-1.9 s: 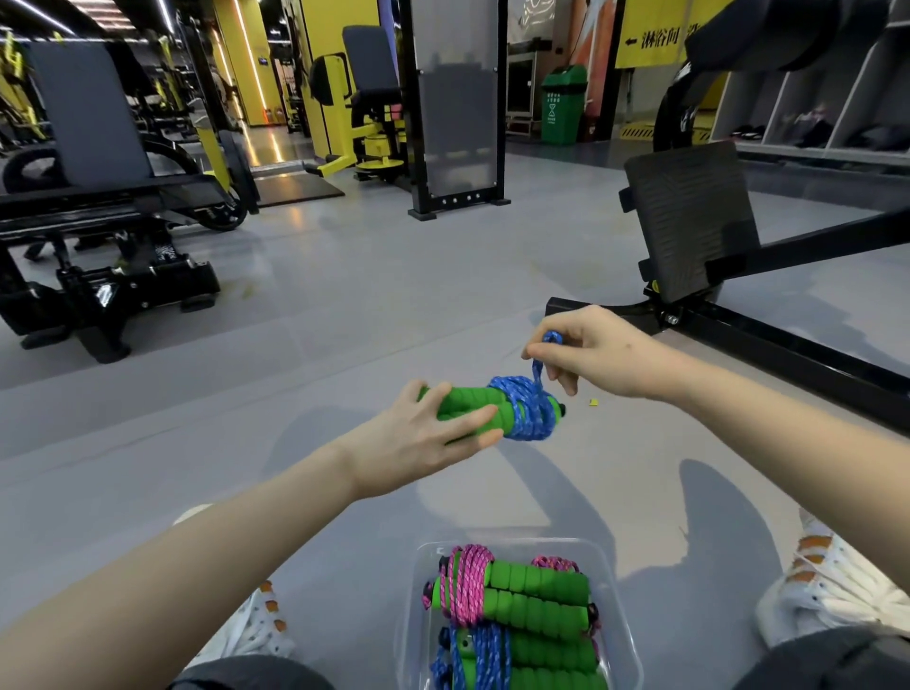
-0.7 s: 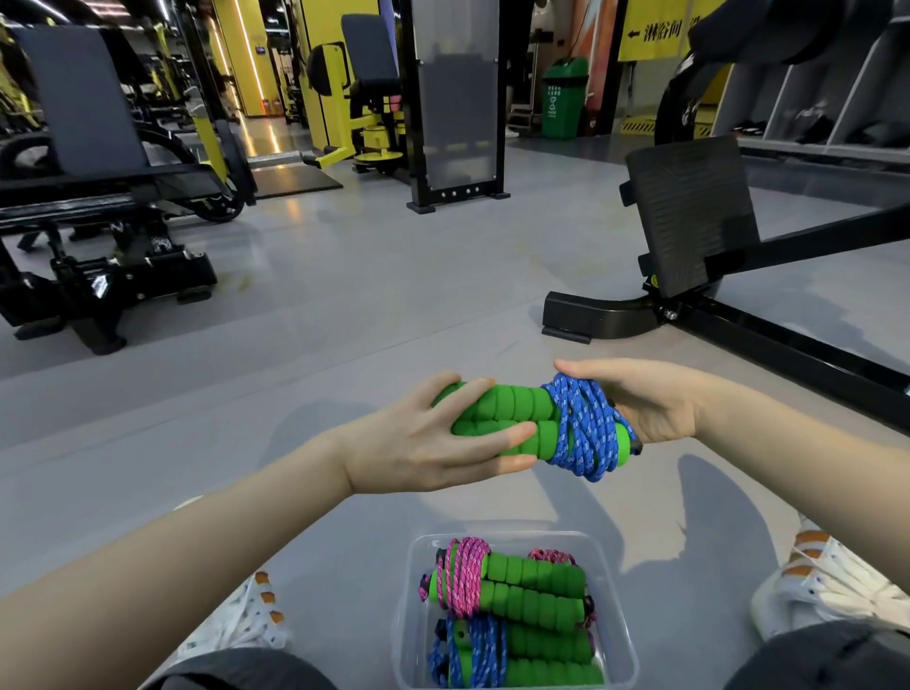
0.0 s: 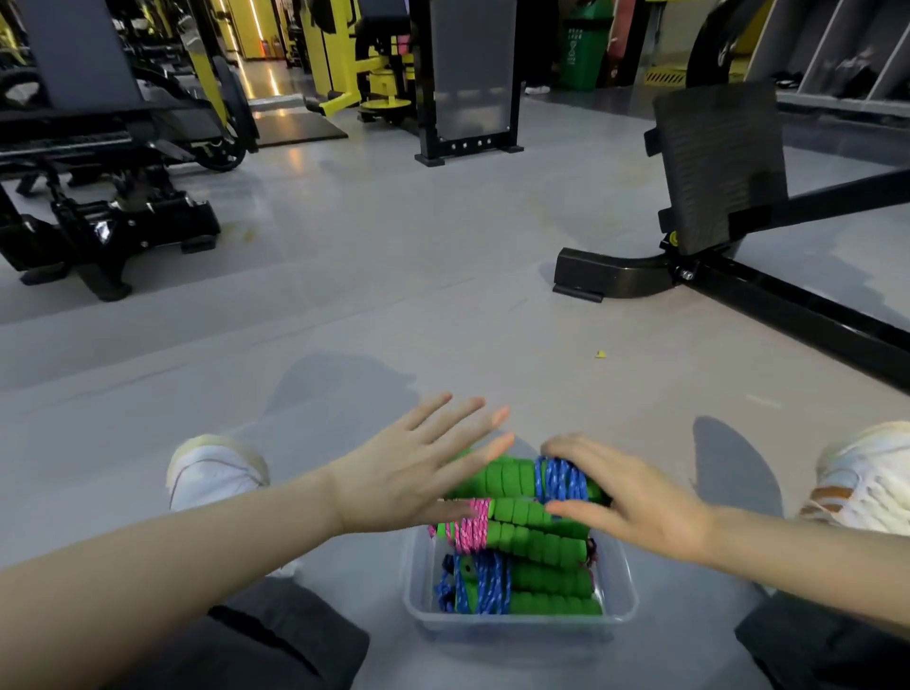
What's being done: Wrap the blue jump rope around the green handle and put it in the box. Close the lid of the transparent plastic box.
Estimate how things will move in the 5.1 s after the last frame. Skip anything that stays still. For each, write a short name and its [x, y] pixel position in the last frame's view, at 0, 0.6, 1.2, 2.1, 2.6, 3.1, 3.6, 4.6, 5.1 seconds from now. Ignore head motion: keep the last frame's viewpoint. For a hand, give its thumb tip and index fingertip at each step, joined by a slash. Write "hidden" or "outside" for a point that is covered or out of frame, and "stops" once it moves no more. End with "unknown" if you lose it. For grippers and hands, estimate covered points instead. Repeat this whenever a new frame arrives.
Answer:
blue jump rope with green handles: [526, 481] [518, 580] [530, 582] [535, 583] [538, 575] [540, 580] [545, 585] [494, 440] [494, 440]
pink jump rope with green handles: [512, 529] [512, 529] [512, 529] [513, 504] [468, 402] stops
transparent plastic box: [519, 566] [519, 566] [519, 566] [519, 566] [519, 566] [519, 566] [519, 566] [522, 560] [502, 427]
left hand: [480, 499]/[502, 424] [482, 574]/[510, 548] [481, 575]/[515, 568] [508, 522]/[523, 474] [521, 624]/[530, 579] [519, 651]/[547, 565] [530, 628]/[542, 516] [474, 495]/[428, 474] [440, 380]/[417, 377]
right hand: [546, 502]/[538, 454] [556, 603]/[549, 561] [574, 609]/[539, 570] [572, 617]/[557, 582] [585, 596]/[566, 578] [611, 661]/[571, 569] [546, 539]/[529, 475] [617, 530]/[607, 501] [586, 402]/[582, 383]

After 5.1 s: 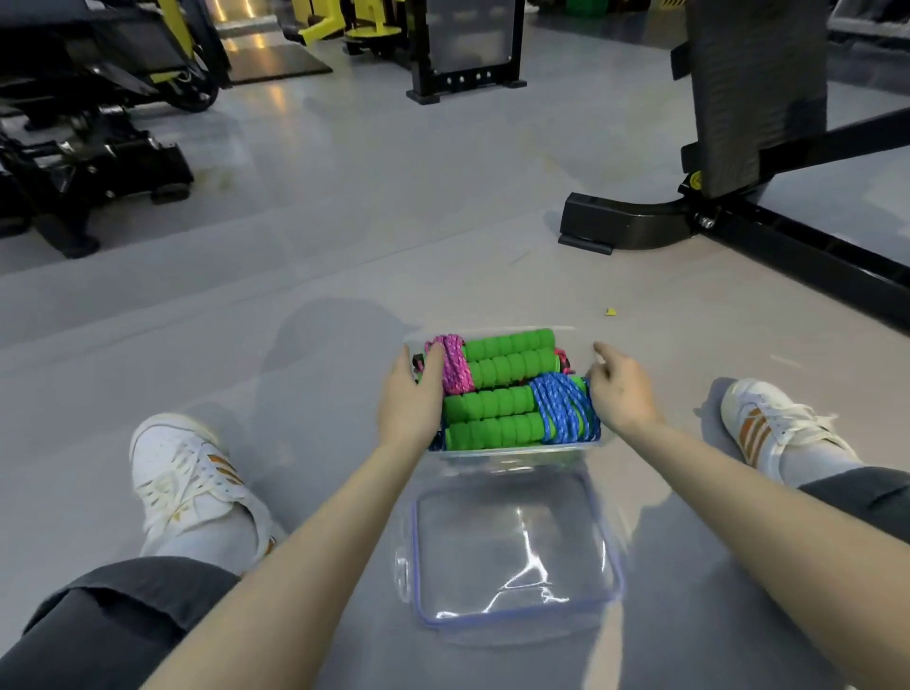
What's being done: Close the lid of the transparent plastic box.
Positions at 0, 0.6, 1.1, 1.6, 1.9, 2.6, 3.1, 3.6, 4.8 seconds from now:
transparent plastic box: [505, 397] [478, 408] [478, 408] [478, 408] [478, 408] [539, 451] [534, 486] [520, 552] [526, 557]
clear plastic lid with blue rim: [512, 546] [517, 558] [516, 541] [487, 379] [483, 388] [541, 440] [536, 476] [521, 534] [525, 542]
left hand: [434, 344]/[408, 341] [543, 617]/[535, 535] [503, 621]/[524, 585] [440, 307]/[436, 264] [442, 382]/[388, 349] [529, 424]/[487, 401] [526, 448]/[493, 412] [535, 504]/[495, 476] [490, 435]/[484, 429]
right hand: [599, 367]/[594, 345] [577, 464]/[571, 470] [560, 511]/[539, 495] [558, 349]/[558, 323] [541, 368]/[563, 353] [576, 409]/[606, 385] [553, 431]/[565, 393] [538, 451]/[542, 414] [515, 430]/[509, 422]

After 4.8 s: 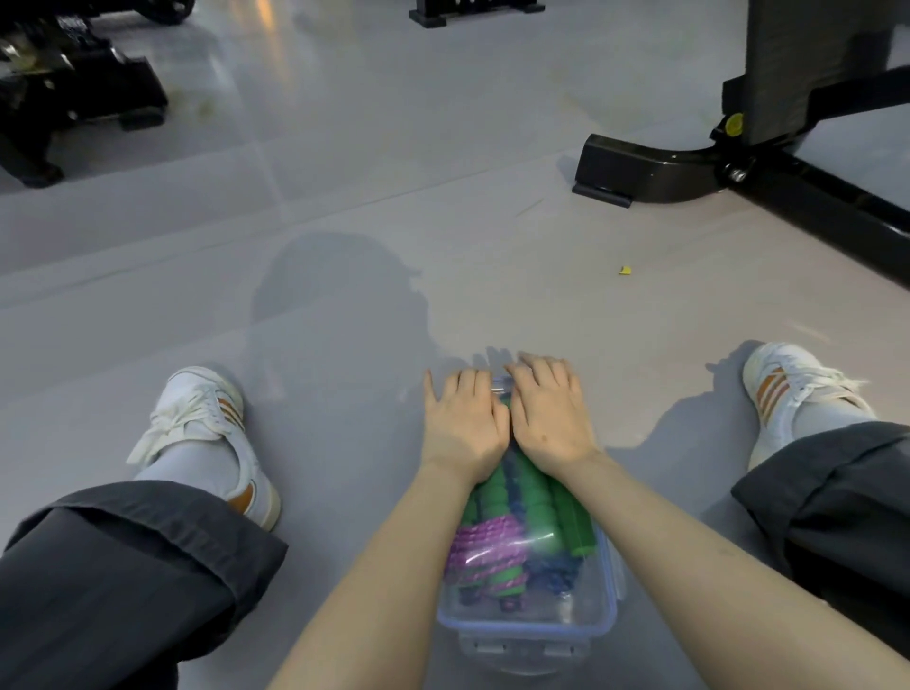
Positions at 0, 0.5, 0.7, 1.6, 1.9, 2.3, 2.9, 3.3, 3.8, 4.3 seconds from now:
transparent plastic box: [526, 529] [508, 548] [499, 507] [510, 497] [511, 526] [522, 525] [501, 513] [527, 507] [536, 490] [534, 482]
clear plastic lid with blue rim: [526, 515] [508, 531] [498, 491] [510, 481] [510, 516] [522, 515] [500, 503] [527, 495] [536, 479] [535, 473]
left hand: [492, 398]/[484, 391] [436, 440]/[417, 423] [502, 448]/[485, 421] [473, 419]/[457, 426] [445, 462]/[426, 474] [514, 406]/[501, 390] [420, 417]/[400, 422] [508, 416]/[491, 379] [513, 425]/[493, 423] [520, 473]/[494, 452]
right hand: [519, 394]/[512, 385] [525, 494]/[544, 502] [515, 431]/[519, 387] [537, 402]/[536, 389] [540, 428]/[558, 389] [522, 391]/[512, 384] [547, 391]/[545, 366] [551, 432]/[543, 410] [541, 405]/[533, 411] [549, 455]/[561, 426]

